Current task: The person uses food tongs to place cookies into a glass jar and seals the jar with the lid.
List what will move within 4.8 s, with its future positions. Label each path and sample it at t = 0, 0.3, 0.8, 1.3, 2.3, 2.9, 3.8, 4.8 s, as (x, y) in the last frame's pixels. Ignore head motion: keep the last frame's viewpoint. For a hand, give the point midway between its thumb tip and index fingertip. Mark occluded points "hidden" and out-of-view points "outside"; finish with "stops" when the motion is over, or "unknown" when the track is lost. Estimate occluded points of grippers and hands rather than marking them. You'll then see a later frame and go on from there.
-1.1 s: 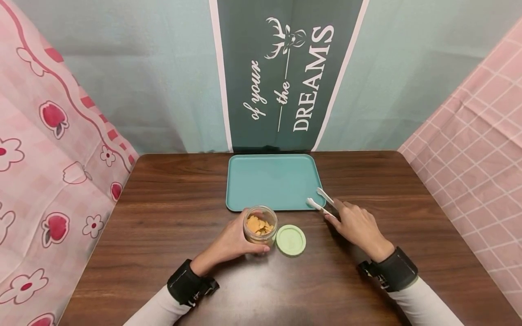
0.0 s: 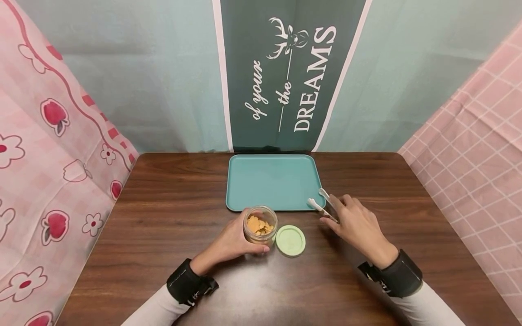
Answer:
light green round jar lid: (290, 240) (290, 240) (290, 240) (289, 241) (290, 235) (294, 219) (264, 219) (257, 222)
right hand: (332, 212) (318, 217) (298, 234) (288, 243) (289, 238) (293, 222) (264, 225) (255, 226)

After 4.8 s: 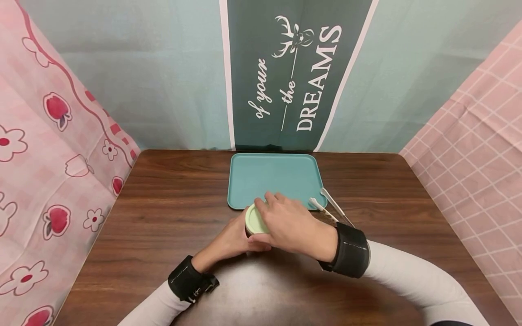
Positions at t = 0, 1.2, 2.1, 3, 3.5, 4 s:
right hand: (258, 223) (259, 227) (262, 233) (262, 230) (260, 227) (261, 225)

